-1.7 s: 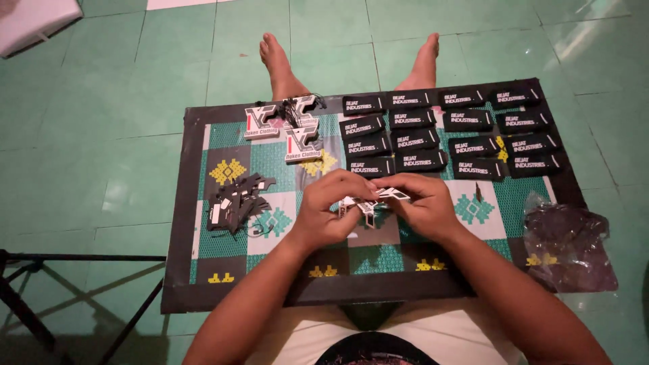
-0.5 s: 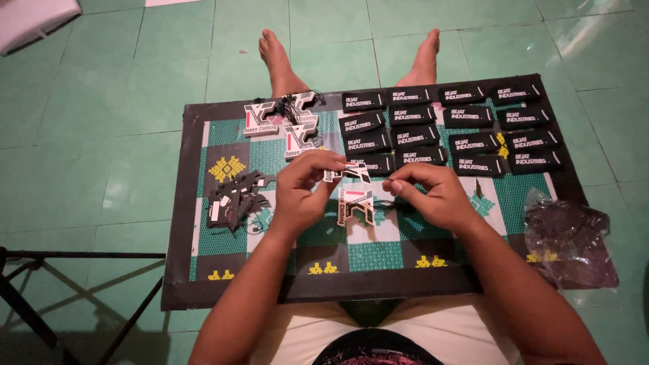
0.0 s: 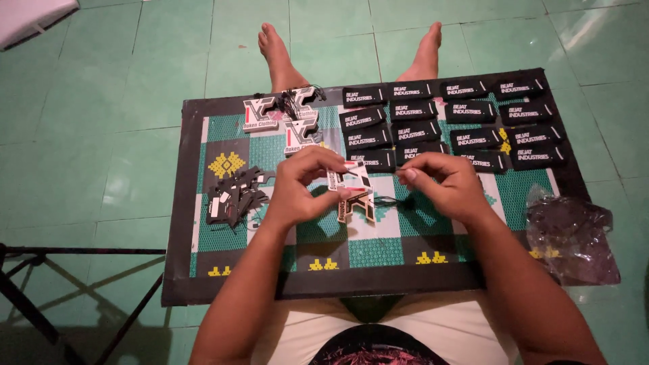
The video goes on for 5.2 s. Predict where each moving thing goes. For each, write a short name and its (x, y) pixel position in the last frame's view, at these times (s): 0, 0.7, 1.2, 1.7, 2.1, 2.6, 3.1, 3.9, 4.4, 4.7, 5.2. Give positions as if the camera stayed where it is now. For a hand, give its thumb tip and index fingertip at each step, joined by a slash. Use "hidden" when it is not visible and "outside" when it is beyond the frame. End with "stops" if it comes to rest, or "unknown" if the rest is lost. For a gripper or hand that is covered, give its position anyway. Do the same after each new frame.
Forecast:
white logo hang tag with black back and string: (349, 177) (357, 194) (357, 201) stops
white logo hang tag with black back and string: hidden hidden hidden hidden hidden hidden (224, 206) (248, 195) (390, 177) (379, 174) (377, 175)
left hand: (353, 192)/(344, 171) (361, 205)/(350, 187) (355, 213)/(354, 186) (355, 218)/(354, 186) (352, 234)/(353, 188) (355, 225)/(352, 176) (240, 220)/(207, 179) (258, 218)/(237, 163) (386, 192)/(389, 149) (392, 210)/(364, 143) (369, 159)/(364, 165)
right hand: (407, 173)/(400, 172) (407, 180)/(401, 183) (410, 192)/(412, 192) (408, 202)/(409, 196) (408, 203)/(410, 196) (403, 194)/(415, 191) (403, 198)/(414, 197) (395, 197)/(395, 186) (387, 194)/(385, 169) (388, 186)/(386, 185) (388, 183)/(383, 175)

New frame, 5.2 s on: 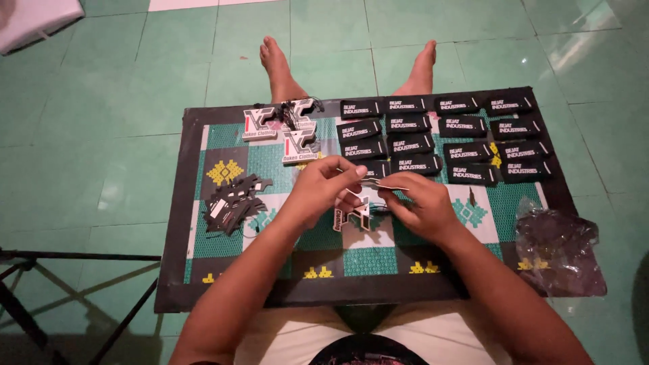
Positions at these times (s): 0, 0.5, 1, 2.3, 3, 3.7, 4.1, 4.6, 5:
white logo hang tag with black back and string: (373, 185) (371, 192) (362, 192) (352, 204) (354, 210) (355, 212) (355, 212) (349, 215) (349, 215)
left hand: (365, 169)/(361, 174) (356, 183)/(355, 177) (368, 209)/(362, 171) (350, 233)/(357, 186) (354, 240)/(355, 192) (354, 225)/(353, 196) (353, 224)/(354, 196) (340, 222)/(344, 179) (248, 232)/(215, 197)
right hand: (384, 192)/(379, 185) (392, 185)/(382, 180) (386, 187)/(380, 179) (407, 199)/(402, 196) (403, 213)/(403, 200) (394, 216)/(399, 209) (398, 217)/(401, 211) (395, 217)/(397, 203) (394, 214)/(394, 203)

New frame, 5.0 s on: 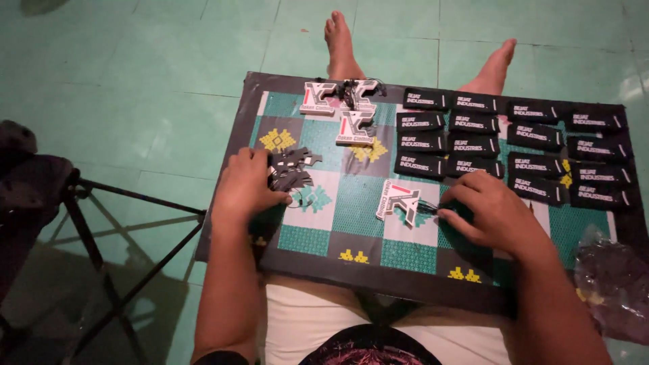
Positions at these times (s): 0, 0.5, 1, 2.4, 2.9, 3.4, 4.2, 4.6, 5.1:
white logo hang tag with black back and string: hidden (276, 180) (403, 150) (407, 173) (407, 173) (405, 179) (402, 181) (398, 183) (399, 200)
left hand: (289, 203)/(264, 162) (292, 208)/(271, 167) (417, 190)/(406, 123) (420, 164)/(426, 143) (409, 160)/(417, 138) (401, 161)/(415, 151) (411, 185)/(412, 154) (408, 187)/(409, 159) (398, 213)/(402, 184)
right hand: (442, 213)/(444, 201) (443, 213)/(444, 201) (431, 216)/(436, 167) (426, 205)/(425, 216) (433, 202)/(426, 219) (444, 196)/(442, 212) (452, 190)/(448, 196) (458, 193)/(452, 200) (457, 200)/(459, 213)

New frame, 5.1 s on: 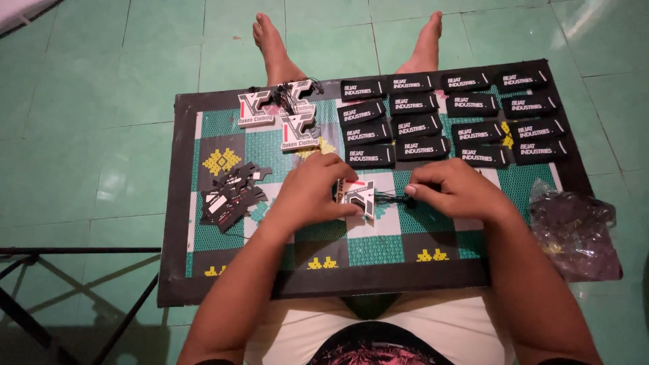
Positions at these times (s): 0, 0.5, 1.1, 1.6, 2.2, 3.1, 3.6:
left hand: (355, 212)/(353, 181) (355, 218)/(353, 184) (350, 237)/(354, 180) (345, 234)/(349, 183) (345, 233)/(349, 183) (224, 219)/(206, 195) (221, 215)/(217, 207)
right hand: (408, 186)/(413, 199) (404, 193)/(408, 196) (385, 221)/(390, 189) (399, 206)/(403, 195) (399, 205)/(403, 191) (394, 207)/(396, 192) (394, 205)/(397, 194)

